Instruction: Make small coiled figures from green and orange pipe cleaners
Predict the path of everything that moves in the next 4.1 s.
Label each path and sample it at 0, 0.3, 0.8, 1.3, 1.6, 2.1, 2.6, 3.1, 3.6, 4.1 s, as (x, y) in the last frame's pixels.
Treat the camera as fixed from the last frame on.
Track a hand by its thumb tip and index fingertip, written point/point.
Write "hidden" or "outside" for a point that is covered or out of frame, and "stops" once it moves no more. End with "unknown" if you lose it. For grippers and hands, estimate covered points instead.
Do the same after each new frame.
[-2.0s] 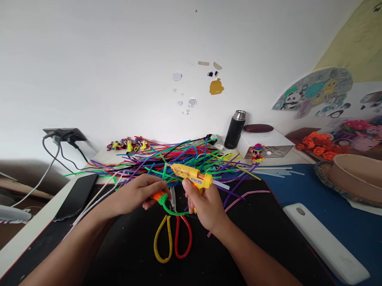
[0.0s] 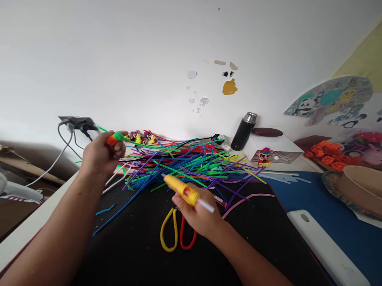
yellow hot glue gun: (184, 191) (152, 223) (138, 240) (144, 238) stops
orange and green coiled figure: (115, 139) (144, 153) (158, 168) (164, 191) (172, 205) (175, 208) (175, 167) (178, 169) (180, 170) (185, 173)
long green pipe cleaner: (103, 130) (167, 176) (179, 196) (170, 219) (176, 225) (178, 227) (203, 217) (192, 218) (193, 221) (196, 223)
left hand: (120, 130)/(126, 134) (148, 141)/(155, 151) (165, 155)/(170, 170) (177, 176)/(176, 199) (184, 189)/(184, 216) (188, 192)/(185, 220) (178, 162)/(182, 162) (180, 165)/(182, 163) (180, 164)/(184, 161) (183, 170)/(186, 161)
right hand: (173, 197)/(180, 202) (148, 233)/(157, 225) (140, 249)/(149, 231) (193, 174)/(191, 183) (187, 184)/(183, 187) (188, 187)/(186, 190) (203, 173)/(200, 178) (196, 177)/(195, 184) stops

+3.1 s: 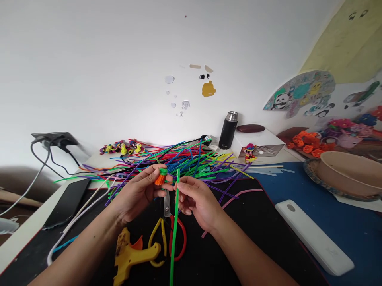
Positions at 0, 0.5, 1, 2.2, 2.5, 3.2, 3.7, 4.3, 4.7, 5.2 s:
orange and green coiled figure: (161, 176) (162, 177) (168, 179) (171, 177) (170, 175) (173, 177) (175, 178) stops
long green pipe cleaner: (175, 227) (175, 230) (178, 231) (175, 232) (176, 232) (179, 233) (180, 234) (180, 235) (180, 236) (180, 239)
left hand: (162, 172)/(165, 169) (161, 171)/(167, 168) (164, 177)/(169, 167) (168, 183)/(170, 169) (168, 179)/(169, 169) (173, 182)/(171, 173) (174, 184)/(173, 175) (170, 179)/(172, 175) (170, 179)/(171, 176) (171, 179)/(171, 178)
right hand: (177, 183)/(179, 190) (175, 185)/(176, 191) (176, 184)/(177, 190) (176, 184)/(179, 190) (173, 187)/(175, 192) (170, 190)/(176, 196) (170, 191)/(176, 197) (170, 191)/(177, 197) (171, 192)/(176, 198) (171, 196)/(175, 201)

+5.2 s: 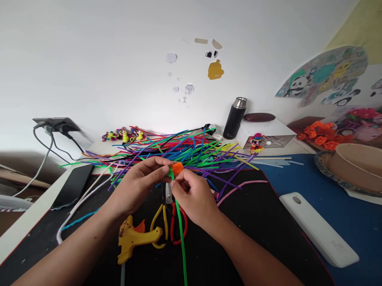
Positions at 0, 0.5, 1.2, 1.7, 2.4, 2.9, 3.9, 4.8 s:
long green pipe cleaner: (181, 226) (182, 227) (182, 229) (181, 228) (197, 229) (213, 236) (209, 231) (207, 226)
right hand: (172, 184)/(176, 189) (172, 185)/(176, 190) (171, 185)/(174, 189) (171, 183)/(172, 188) (169, 180)/(172, 185) (171, 178)/(174, 186) stops

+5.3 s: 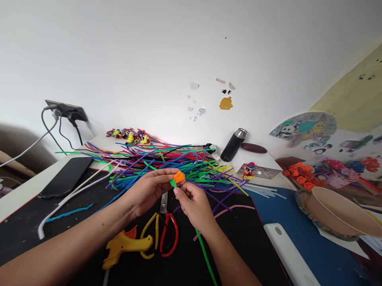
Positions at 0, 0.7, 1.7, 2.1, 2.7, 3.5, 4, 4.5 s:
orange and green coiled figure: (177, 180) (178, 180) (178, 183) (178, 184) (178, 185) (179, 190) stops
long green pipe cleaner: (200, 240) (201, 239) (204, 239) (206, 239) (210, 241) (203, 234) stops
left hand: (174, 177)/(178, 172) (175, 179)/(179, 173) (177, 180)/(181, 173) (176, 182)/(180, 174) (176, 184)/(179, 175) (177, 189)/(179, 175) (178, 190)/(182, 177) (177, 190)/(182, 179)
right hand: (174, 188)/(179, 199) (174, 185)/(179, 194) (174, 188)/(178, 193) (175, 188)/(179, 193) (175, 190)/(180, 189) (175, 197)/(176, 185) (175, 198)/(178, 189) (176, 198)/(181, 190)

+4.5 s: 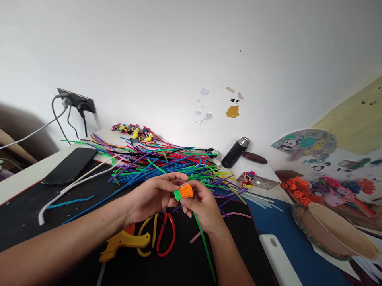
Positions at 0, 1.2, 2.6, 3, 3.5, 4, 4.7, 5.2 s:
orange and green coiled figure: (184, 192) (188, 185) (187, 186) (188, 186) (189, 185) (189, 185) (185, 188) (185, 185)
left hand: (182, 190)/(186, 180) (186, 193)/(187, 181) (184, 192)/(187, 180) (184, 197)/(188, 181) (176, 177)/(172, 175) (146, 135)/(138, 142) (182, 177)/(178, 189) (182, 181)/(181, 185)
right hand: (179, 198)/(183, 191) (184, 189)/(187, 183) (183, 192)/(187, 185) (183, 191)/(187, 186) (185, 190)/(188, 184) (185, 190)/(189, 184) (181, 192)/(185, 187) (182, 191)/(185, 185)

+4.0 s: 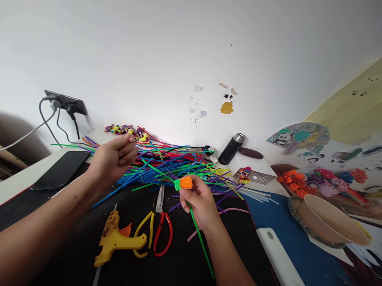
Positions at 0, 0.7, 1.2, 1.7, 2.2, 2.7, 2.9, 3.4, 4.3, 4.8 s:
orange and green coiled figure: (184, 184) (180, 187) (179, 184) (179, 182) (177, 182) (175, 183) (173, 183) (174, 182) (177, 182) (181, 182)
long green pipe cleaner: (199, 234) (198, 234) (199, 235) (197, 234) (196, 234) (196, 234) (198, 235) (204, 239) (207, 238) (192, 212)
left hand: (137, 135)/(129, 143) (175, 176)/(173, 188) (175, 180)/(175, 183) (175, 181)/(179, 179) (175, 182)/(183, 178) (172, 194)/(178, 179) (173, 193)/(175, 180) (175, 192)/(177, 180) (174, 191)/(179, 176) (174, 189)/(180, 177)
right hand: (180, 189)/(184, 183) (175, 191)/(180, 185) (176, 190)/(180, 184) (177, 187)/(179, 184) (177, 187)/(179, 191) (174, 189)/(176, 192) (175, 188)/(177, 192) (176, 188)/(177, 192) (179, 185)/(179, 191) (182, 184)/(175, 187)

